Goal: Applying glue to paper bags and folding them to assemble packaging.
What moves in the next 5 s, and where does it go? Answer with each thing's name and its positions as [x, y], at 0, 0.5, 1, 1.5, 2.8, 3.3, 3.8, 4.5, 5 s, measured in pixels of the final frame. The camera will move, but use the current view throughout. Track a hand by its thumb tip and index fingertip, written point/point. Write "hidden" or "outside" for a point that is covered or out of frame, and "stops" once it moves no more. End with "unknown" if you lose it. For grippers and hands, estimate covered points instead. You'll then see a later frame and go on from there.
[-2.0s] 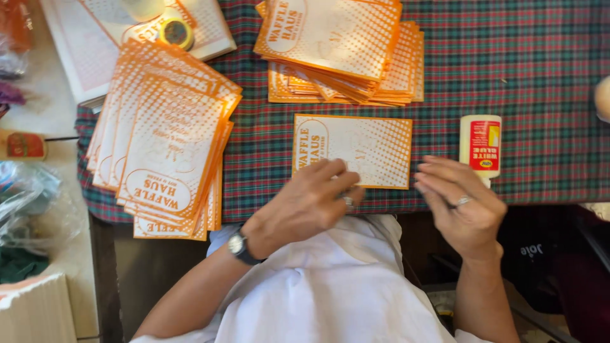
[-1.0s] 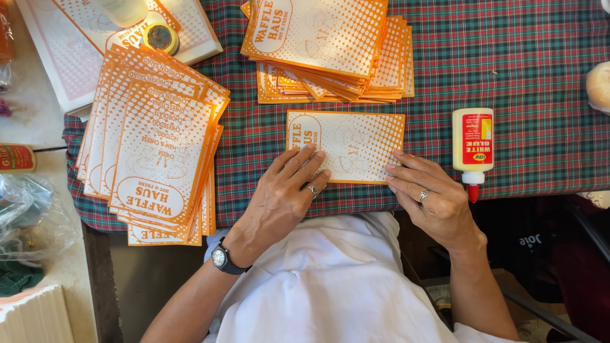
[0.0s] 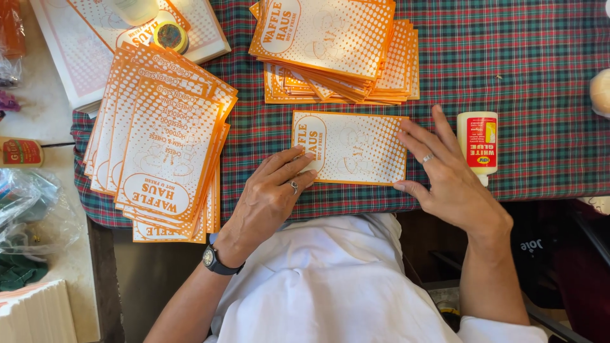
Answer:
white glue bottle: [478, 145] [478, 145] [478, 145] [478, 145] [522, 149] [496, 141] [507, 145] [478, 154] [478, 117]
orange and white paper bag: [349, 149] [346, 147] [349, 154] [334, 72] [325, 26] stops
orange and white paper bag: [168, 151] [168, 151] [168, 151] [323, 197] [356, 148] [355, 150] [356, 150] [359, 146] [356, 144]
left hand: [306, 179]/[313, 173] [390, 146]/[388, 114] [291, 149]/[278, 113] [296, 219]/[316, 214] [357, 181]/[351, 172] [354, 178]/[348, 188] [356, 172]/[355, 181] [375, 176]/[378, 176] [390, 169]/[386, 139]
right hand: [398, 187]/[399, 132] [396, 190]/[399, 124] [396, 166]/[399, 123] [383, 98]/[364, 91] [519, 156]/[546, 133] [521, 145]/[521, 128] [535, 154]/[537, 137] [466, 160]/[495, 155] [468, 122]/[497, 117]

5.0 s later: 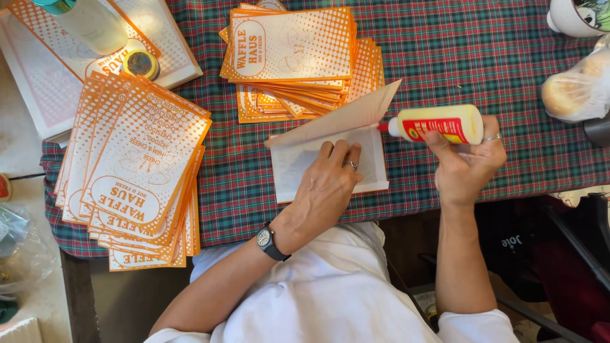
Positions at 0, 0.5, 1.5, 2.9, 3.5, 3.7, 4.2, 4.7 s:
white glue bottle: [436, 126] [432, 124] [438, 187] [446, 155] stops
left hand: [363, 179]/[357, 151] [369, 204]/[355, 157] [351, 194]/[355, 148] [312, 205]/[316, 198] [305, 199]/[311, 191] [305, 198]/[311, 192] [314, 204]/[307, 199] [323, 157]/[317, 129]
right hand: [429, 131]/[454, 125] [426, 129]/[453, 127] [430, 196]/[455, 183] [448, 150]/[459, 146] [377, 189]/[373, 191] [376, 189]/[372, 190] [380, 191]/[375, 132] [379, 192]/[373, 130]

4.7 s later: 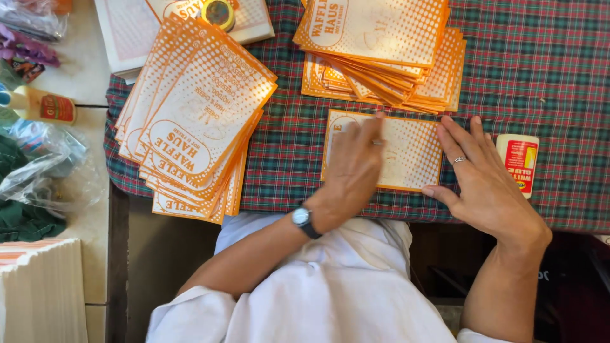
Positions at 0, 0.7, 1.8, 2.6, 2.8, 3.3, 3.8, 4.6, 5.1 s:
white glue bottle: [518, 165] [518, 165] [540, 177] [520, 140] [518, 133] [506, 183] [522, 195] [418, 180] [457, 162]
orange and white paper bag: [383, 151] [379, 23] stops
orange and white paper bag: [208, 116] [386, 194] [392, 144] [391, 140] [392, 137] [388, 143] [388, 137] [397, 127] [394, 125]
left hand: [378, 146]/[379, 115] [359, 212]/[387, 189] [373, 165]/[382, 160] [408, 159]/[411, 144] [413, 170]/[415, 137] [406, 200]/[413, 135] [410, 186]/[408, 144] [414, 139]/[395, 144] [415, 134]/[397, 149]
right hand: [428, 194]/[441, 128] [407, 81]/[408, 39] [547, 174]/[565, 157] [509, 140]/[553, 143] [511, 136]/[553, 138] [500, 189]/[536, 177] [519, 201]/[564, 187] [414, 192]/[447, 175] [468, 173]/[501, 153]

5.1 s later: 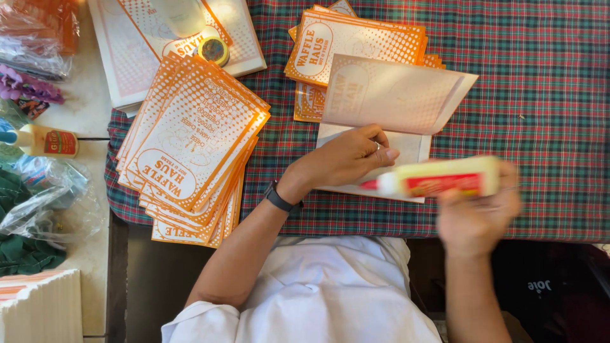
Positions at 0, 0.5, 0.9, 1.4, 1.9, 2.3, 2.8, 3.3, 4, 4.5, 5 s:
white glue bottle: [438, 179] [497, 174] [502, 171] [502, 171] [502, 171] [502, 171] [502, 171] [502, 171] [502, 171] [528, 179] [490, 180]
orange and white paper bag: [376, 148] [379, 158] [378, 160] [374, 160] [373, 161] [372, 160] [371, 161] [371, 165] [352, 55] stops
orange and white paper bag: [193, 140] [193, 140] [193, 140] [193, 140] [193, 140] [193, 140] [193, 140] [193, 140] [193, 140] [367, 164] [371, 163]
left hand: [396, 155]/[383, 168] [381, 212]/[391, 212] [347, 192]/[356, 188] [342, 190]/[350, 186] [338, 189]/[349, 186] [366, 184]/[355, 187] [330, 153]/[334, 131] [384, 238]/[389, 168] [196, 123]/[183, 84] [368, 197]/[372, 179] [372, 169]/[391, 154]
right hand: [448, 190]/[478, 169] [506, 156]/[530, 142] [419, 197]/[414, 198] [416, 195]/[410, 195] [414, 198]/[417, 151] [415, 201]/[421, 141] [414, 199]/[419, 140] [400, 124]/[411, 94] [447, 189]/[456, 179] [513, 183]/[531, 165] [477, 186]/[506, 176]

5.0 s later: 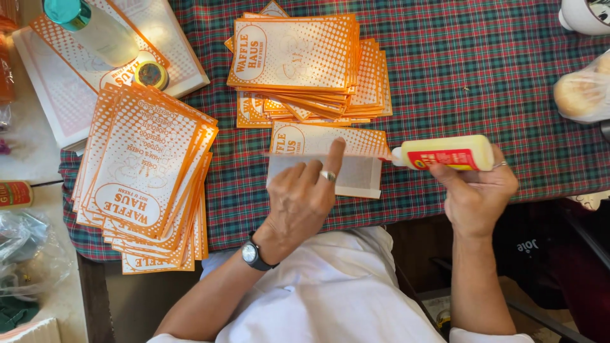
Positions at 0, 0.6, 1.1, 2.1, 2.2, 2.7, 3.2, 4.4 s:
white glue bottle: [443, 154] [434, 132] [440, 172] [408, 188] [390, 189] [303, 193] [464, 143] [429, 154]
left hand: [324, 164]/[339, 146] [353, 180]/[346, 165] [354, 195]/[335, 176] [328, 180]/[344, 156] [334, 172]/[338, 160] [333, 137]/[338, 160] [348, 190]/[345, 180] [299, 184]/[306, 179]
right hand: [434, 162]/[459, 147] [425, 138]/[447, 130] [432, 184]/[452, 163] [402, 195]/[423, 186] [385, 197]/[407, 184] [306, 198]/[322, 177] [484, 133]/[493, 125] [372, 187]/[367, 187]

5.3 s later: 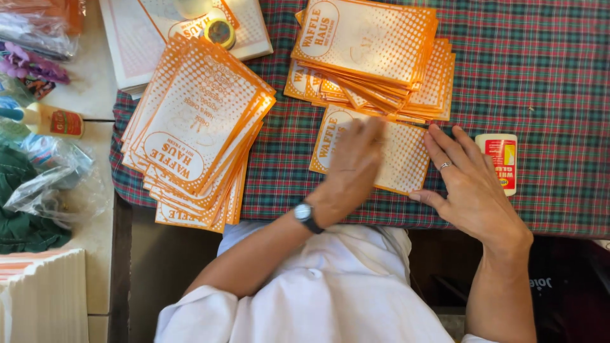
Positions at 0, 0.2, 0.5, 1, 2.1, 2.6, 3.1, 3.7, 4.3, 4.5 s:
white glue bottle: [499, 164] [499, 164] [499, 164] [499, 164] [533, 175] [525, 174] [490, 171] [486, 177] [479, 206] [505, 209]
orange and white paper bag: [372, 151] [371, 151] [372, 155] [374, 116] [368, 39] stops
orange and white paper bag: [202, 122] [202, 122] [202, 122] [280, 151] [373, 152] [375, 154] [373, 151] [368, 149] [368, 159] [367, 156]
left hand: [379, 147]/[382, 136] [332, 131]/[332, 109] [387, 194]/[369, 132] [236, 152]/[234, 150] [364, 176]/[358, 172] [357, 157]/[355, 160] [383, 173]/[389, 175] [390, 188]/[398, 137] [385, 214]/[379, 161] [392, 196]/[376, 162]
right hand: [413, 200]/[427, 137] [414, 200]/[425, 137] [422, 122]/[433, 102] [416, 157]/[402, 146] [531, 183]/[558, 169] [522, 183]/[551, 169] [477, 177]/[504, 169] [475, 182]/[502, 175] [469, 215]/[496, 199] [494, 218]/[523, 207]

